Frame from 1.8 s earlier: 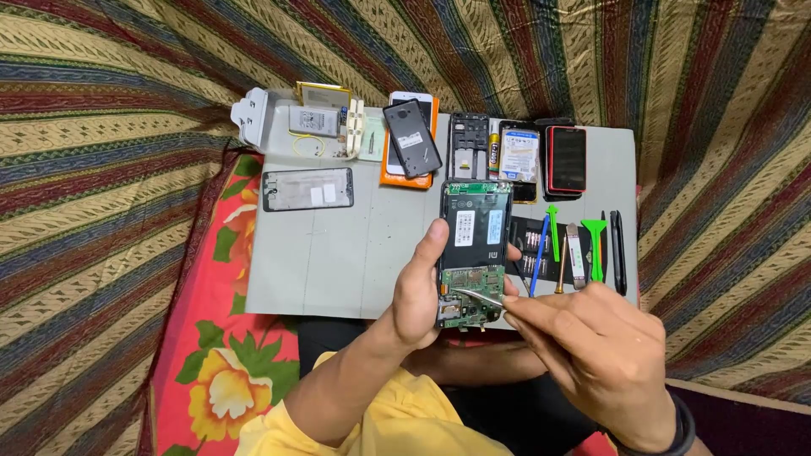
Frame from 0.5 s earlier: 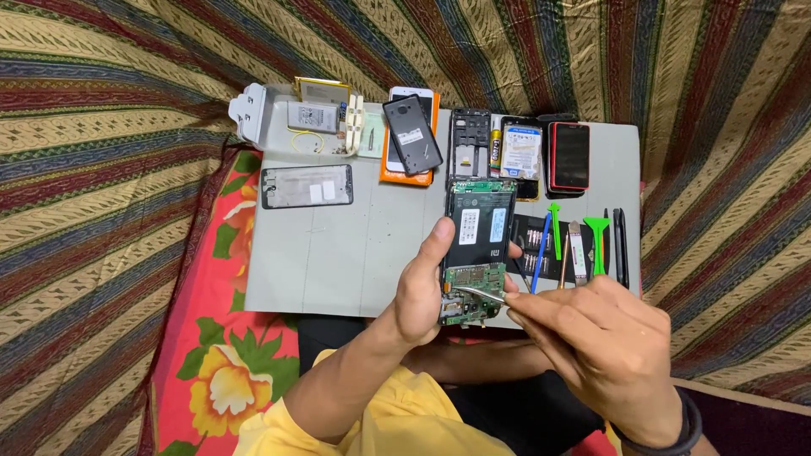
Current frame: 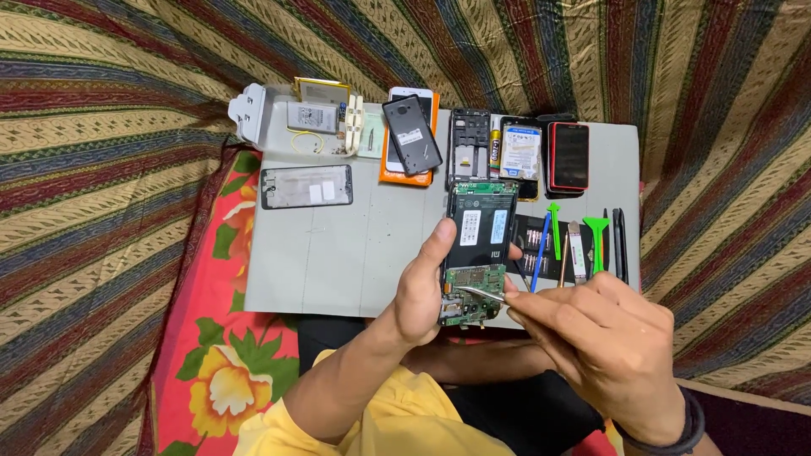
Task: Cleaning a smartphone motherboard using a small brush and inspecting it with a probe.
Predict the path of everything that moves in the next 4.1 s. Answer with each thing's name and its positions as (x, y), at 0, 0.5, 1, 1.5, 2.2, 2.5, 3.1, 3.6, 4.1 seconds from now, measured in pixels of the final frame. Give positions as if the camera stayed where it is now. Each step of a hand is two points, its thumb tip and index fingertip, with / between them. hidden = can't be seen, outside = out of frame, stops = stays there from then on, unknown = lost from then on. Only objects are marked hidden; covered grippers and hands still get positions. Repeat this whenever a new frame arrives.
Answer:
curved metal tweezers: (501, 299) (501, 299) (501, 298) (501, 297) (500, 297) (500, 297) (529, 308) (569, 307) (580, 305)
left hand: (442, 224)/(502, 227) (443, 224)/(501, 224) (443, 223)/(501, 220) (443, 223)/(502, 221) (443, 221)/(500, 219) (441, 221)/(496, 217) (430, 214)/(497, 208) (426, 220)/(503, 211) (410, 219)/(493, 205)
right hand: (521, 313)/(509, 290) (520, 311)/(510, 291) (519, 311)/(512, 294) (518, 311)/(511, 292) (522, 317)/(512, 291) (521, 315)/(512, 290) (541, 321)/(547, 304) (567, 317)/(594, 303) (578, 312)/(610, 304)

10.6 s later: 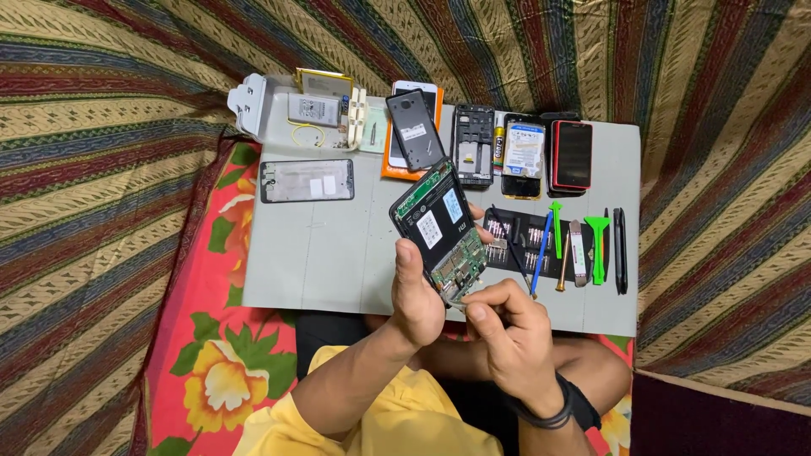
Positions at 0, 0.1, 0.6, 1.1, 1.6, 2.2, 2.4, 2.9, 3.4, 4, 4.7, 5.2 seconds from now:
opened smartphone with exposed green motherboard: (441, 233) (441, 230) (449, 236) (463, 239) (469, 239) (457, 250) (458, 250) (462, 275) (464, 278) (468, 293) (462, 268) (462, 267)
curved metal tweezers: (482, 307) (485, 306) (527, 304) (534, 308) (536, 305) (538, 287) (553, 279) (562, 279) stops
left hand: (398, 245)/(458, 204) (399, 242)/(457, 201) (424, 229)/(487, 209) (430, 223)/(500, 215) (436, 221)/(495, 207) (432, 259)/(467, 209) (435, 265)/(461, 253) (450, 297)/(435, 232) (451, 299)/(437, 234) (457, 313)/(445, 255) (447, 282)/(442, 222) (449, 288)/(465, 248)
right hand: (473, 309)/(469, 308) (472, 310)/(470, 307) (501, 309)/(508, 293) (510, 313)/(514, 304) (512, 311)/(517, 307) (516, 300)/(525, 285) (528, 292)/(535, 280) (537, 291)/(545, 279) (541, 297)/(550, 283) stops

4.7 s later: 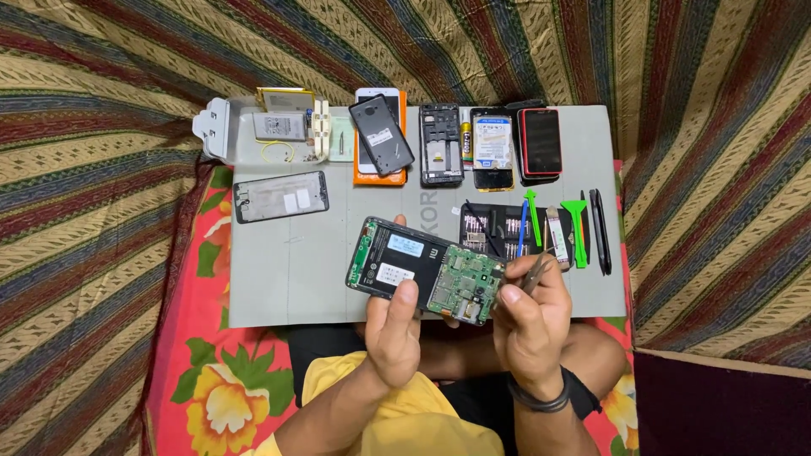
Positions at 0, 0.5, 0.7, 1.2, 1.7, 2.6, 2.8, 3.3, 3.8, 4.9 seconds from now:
opened smartphone with exposed green motherboard: (424, 270) (424, 269) (423, 264) (431, 262) (437, 268) (433, 268) (428, 262) (412, 255) (423, 260) (446, 235)
curved metal tweezers: (531, 276) (530, 274) (527, 272) (526, 294) (534, 299) (526, 308) (515, 310) (556, 248) (549, 226) (549, 226)
flat metal pry tool with white label: (556, 237) (556, 237) (556, 237) (556, 237) (556, 237) (556, 237) (556, 237) (556, 237) hidden (594, 228)
left hand: (409, 286)/(402, 226) (412, 291)/(426, 250) (417, 285)/(419, 231) (428, 285)/(440, 251) (443, 308)/(416, 234) (434, 305)/(433, 263) (428, 297)/(432, 263) (411, 278)/(410, 259) (419, 282)/(423, 266) (442, 267)/(443, 234)
right hand: (510, 292)/(514, 273) (509, 289)/(514, 272) (507, 287)/(507, 271) (497, 304)/(509, 288) (506, 309)/(520, 291) (495, 315)/(510, 299) (482, 312)/(498, 297) (551, 269)/(559, 255) (550, 223)/(561, 207) (593, 237)/(629, 203)

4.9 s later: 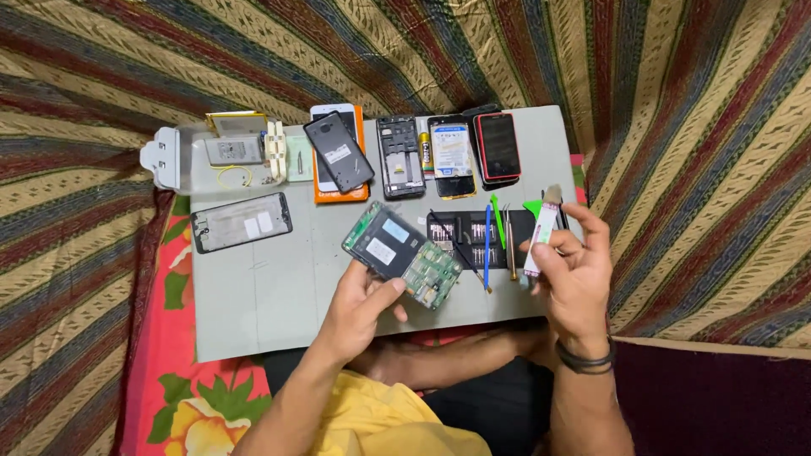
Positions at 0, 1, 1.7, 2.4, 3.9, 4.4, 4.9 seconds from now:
opened smartphone with exposed green motherboard: (402, 255) (409, 255) (378, 258) (394, 273) (392, 272) (393, 272) (386, 268)
flat metal pry tool with white label: (541, 236) (610, 234) (480, 259) (440, 314) (437, 311) (437, 310) (527, 236)
left hand: (400, 287)/(399, 253) (403, 295)/(410, 258) (347, 254)/(390, 235) (365, 266)/(416, 249) (367, 268)/(415, 246) (368, 266)/(419, 250) (359, 263)/(407, 238)
right hand: (540, 245)/(570, 209) (593, 238)/(587, 227) (490, 272)/(481, 250) (422, 327)/(412, 293) (422, 320)/(414, 286) (422, 323)/(416, 286) (523, 259)/(521, 242)

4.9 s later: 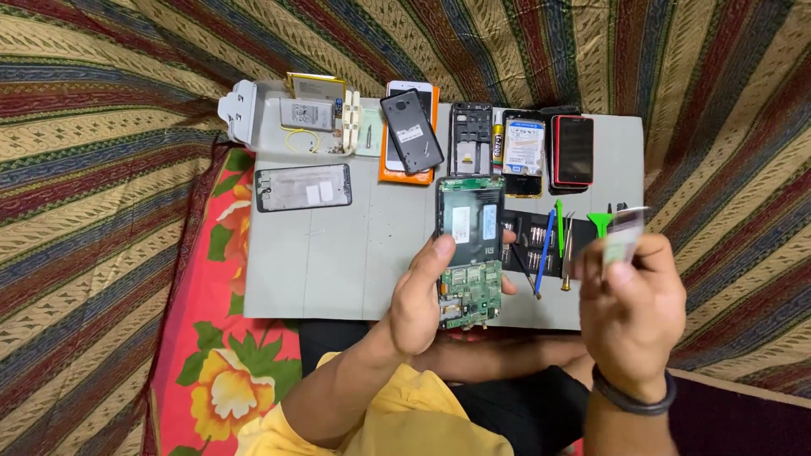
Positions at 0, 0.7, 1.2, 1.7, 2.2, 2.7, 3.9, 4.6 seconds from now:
opened smartphone with exposed green motherboard: (469, 252) (455, 234) (459, 238) stops
flat metal pry tool with white label: (620, 244) (534, 288) (520, 279) stops
left hand: (445, 242)/(493, 224) (433, 240)/(473, 206) (437, 239)/(479, 209) (436, 240)/(481, 209) (437, 239)/(482, 210) (438, 240)/(482, 211) stops
right hand: (618, 268)/(618, 250) (497, 289)/(508, 277) (492, 282)/(499, 271) (493, 282)/(502, 274) (491, 283)/(500, 278) (493, 283)/(501, 278) stops

